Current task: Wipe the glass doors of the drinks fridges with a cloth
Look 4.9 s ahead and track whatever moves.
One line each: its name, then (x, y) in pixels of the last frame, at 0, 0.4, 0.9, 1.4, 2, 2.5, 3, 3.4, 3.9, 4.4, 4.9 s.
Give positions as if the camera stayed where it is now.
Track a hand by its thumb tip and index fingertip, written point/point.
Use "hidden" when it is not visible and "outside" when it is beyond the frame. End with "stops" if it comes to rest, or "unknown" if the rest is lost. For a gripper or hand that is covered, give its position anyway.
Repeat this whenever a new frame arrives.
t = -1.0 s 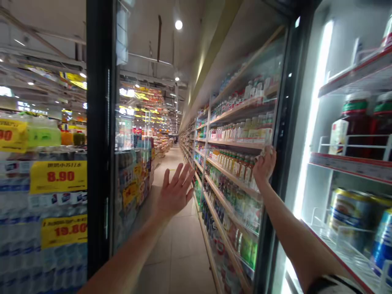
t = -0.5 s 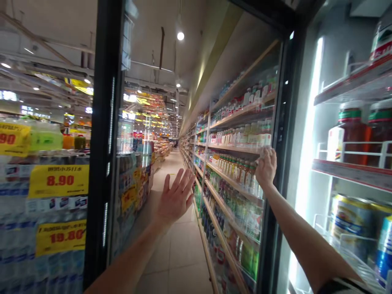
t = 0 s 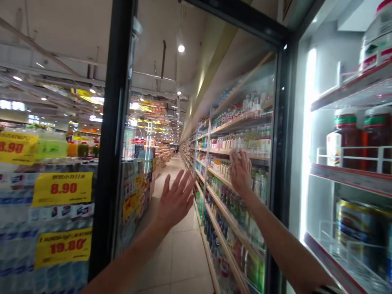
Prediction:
small white cloth: (238, 159) (263, 146) (265, 137) (254, 133) (244, 124) (223, 116) (227, 111) (241, 116) (190, 139) (219, 132) (236, 155)
left hand: (193, 189)/(194, 173) (183, 154)/(183, 136) (183, 154)/(182, 137) (183, 155)/(182, 137) (183, 155)/(181, 138) (183, 156)/(181, 139) (183, 156)/(181, 139) (173, 148)/(169, 131) (161, 141)/(155, 121) (191, 160)/(190, 140) (195, 164)/(195, 144)
right hand: (233, 166)/(232, 154) (255, 150)/(257, 140) (260, 139)/(260, 128) (248, 141)/(248, 130) (240, 133)/(239, 121) (224, 126)/(220, 114) (223, 122)/(221, 108) (232, 124)/(234, 111) (193, 151)/(186, 138) (213, 144)/(213, 130) (229, 166)/(230, 152)

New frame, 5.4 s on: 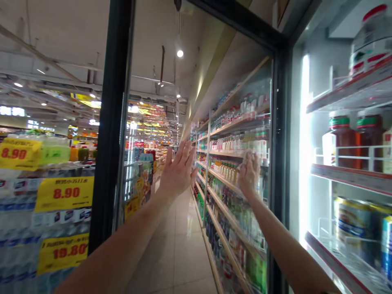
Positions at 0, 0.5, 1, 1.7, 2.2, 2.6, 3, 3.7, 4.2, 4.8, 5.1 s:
small white cloth: (251, 159) (266, 170) (261, 173) (260, 183) (249, 186) (234, 194) (235, 194) (214, 201) (201, 214) (220, 204) (259, 212)
black-framed glass fridge door: (196, 176) (197, 173) (194, 173) (196, 176) (198, 176) (197, 176) (196, 177) (199, 178) (200, 179) (202, 183) (204, 182)
left hand: (197, 167)/(197, 148) (196, 166)/(196, 147) (205, 190)/(204, 173) (204, 190)/(203, 172) (203, 190)/(203, 172) (204, 190)/(203, 172) (203, 191)/(203, 172) (198, 200)/(199, 182) (189, 210)/(190, 193) stops
right hand: (243, 166)/(246, 153) (257, 174)/(261, 163) (254, 179)/(257, 167) (250, 188)/(254, 176) (241, 194)/(243, 182) (232, 202)/(230, 190) (230, 202)/(230, 190) (214, 212)/(211, 199) (204, 224)/(197, 212) (218, 216)/(215, 203) (249, 212)/(255, 200)

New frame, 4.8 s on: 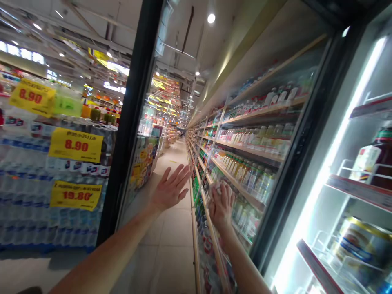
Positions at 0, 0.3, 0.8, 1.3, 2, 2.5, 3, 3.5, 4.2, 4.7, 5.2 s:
small white cloth: (219, 190) (256, 207) (241, 199) (236, 195) (236, 165) (182, 163) (147, 168) (147, 154) (175, 78) (176, 81) (208, 76)
black-framed glass fridge door: (207, 165) (209, 165) (209, 162) (212, 162) (215, 163) (212, 166) (213, 165) (215, 164) (217, 164) (215, 162) (214, 159)
left hand: (188, 187)/(192, 172) (189, 188)/(193, 172) (188, 187)/(193, 172) (188, 187)/(192, 172) (159, 181)/(163, 163) (137, 182)/(137, 164) (132, 180)/(132, 160) (138, 158)/(129, 136) (146, 122)/(134, 94) (161, 95)/(153, 67) (172, 96)/(168, 69)
right hand: (215, 200)/(215, 188) (246, 205)/(255, 195) (232, 205)/(235, 193) (228, 203)/(228, 191) (219, 172)/(226, 160) (176, 176)/(172, 163) (148, 181)/(137, 171) (153, 163)/(141, 154) (170, 99)/(160, 81) (177, 102)/(166, 86) (201, 91)/(194, 73)

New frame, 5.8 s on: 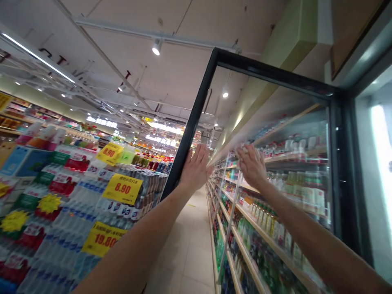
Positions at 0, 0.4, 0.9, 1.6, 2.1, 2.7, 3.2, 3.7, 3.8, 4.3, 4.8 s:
small white cloth: (244, 152) (240, 177) (250, 173) (278, 179) (272, 177) (281, 174) (283, 176) (273, 181) (286, 181) (279, 191) (292, 203)
black-framed glass fridge door: (247, 214) (252, 215) (254, 221) (248, 213) (244, 214) (244, 216) (246, 216) (243, 216) stops
left hand: (213, 166)/(210, 150) (221, 173)/(216, 154) (222, 176)/(220, 158) (226, 179)/(220, 159) (224, 177)/(219, 160) (223, 179)/(220, 162) (219, 184)/(219, 167) (222, 192)/(222, 174) (224, 198)/(225, 179) stops
right hand: (242, 165)/(238, 152) (240, 187)/(234, 174) (245, 182)/(242, 169) (265, 185)/(268, 172) (262, 184)/(263, 171) (266, 177)/(269, 165) (269, 181)/(273, 168) (262, 186)/(265, 173) (272, 186)/(277, 174) (265, 196)/(270, 182) (274, 205)/(279, 192)

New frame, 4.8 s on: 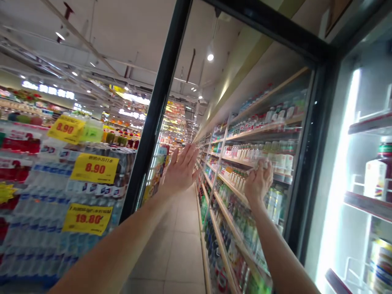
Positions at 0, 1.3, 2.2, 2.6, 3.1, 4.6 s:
small white cloth: (263, 167) (217, 170) (267, 173) (260, 170) (260, 177) (253, 153)
black-framed glass fridge door: (219, 181) (219, 181) (215, 180) stops
left hand: (200, 168)/(199, 150) (199, 167)/(199, 150) (219, 174)/(218, 156) (233, 178)/(235, 159) stops
right hand: (248, 171)/(254, 158) (215, 181)/(215, 168) (258, 179)/(263, 167) (253, 179)/(256, 166) (257, 186)/(257, 174) (251, 163)/(249, 151)

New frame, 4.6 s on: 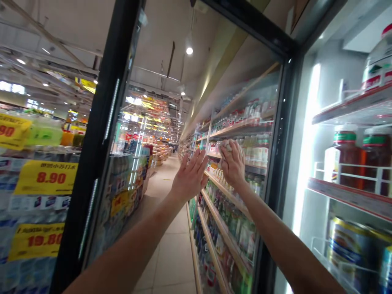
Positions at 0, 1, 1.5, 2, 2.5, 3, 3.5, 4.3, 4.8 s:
small white cloth: (228, 148) (268, 131) (268, 127) (252, 126) (238, 130) (226, 115) (201, 125) (235, 139) (225, 137)
black-framed glass fridge door: (187, 179) (189, 176) (187, 178) (186, 179) (189, 180) (198, 179) (195, 184) (200, 183) (195, 181)
left hand: (207, 175)/(209, 156) (206, 146)/(203, 127) (205, 146)/(202, 127) (203, 145)/(201, 127) (203, 148)/(201, 129) (172, 133)/(167, 108) (172, 135)/(167, 111) (171, 134)/(167, 111) (154, 157)/(151, 134)
right hand: (227, 159)/(224, 147) (260, 133)/(261, 124) (262, 129)/(264, 119) (247, 134)/(248, 123) (235, 139)/(234, 127) (220, 128)/(222, 113) (203, 135)/(201, 120) (226, 148)/(229, 135) (214, 146)/(217, 132)

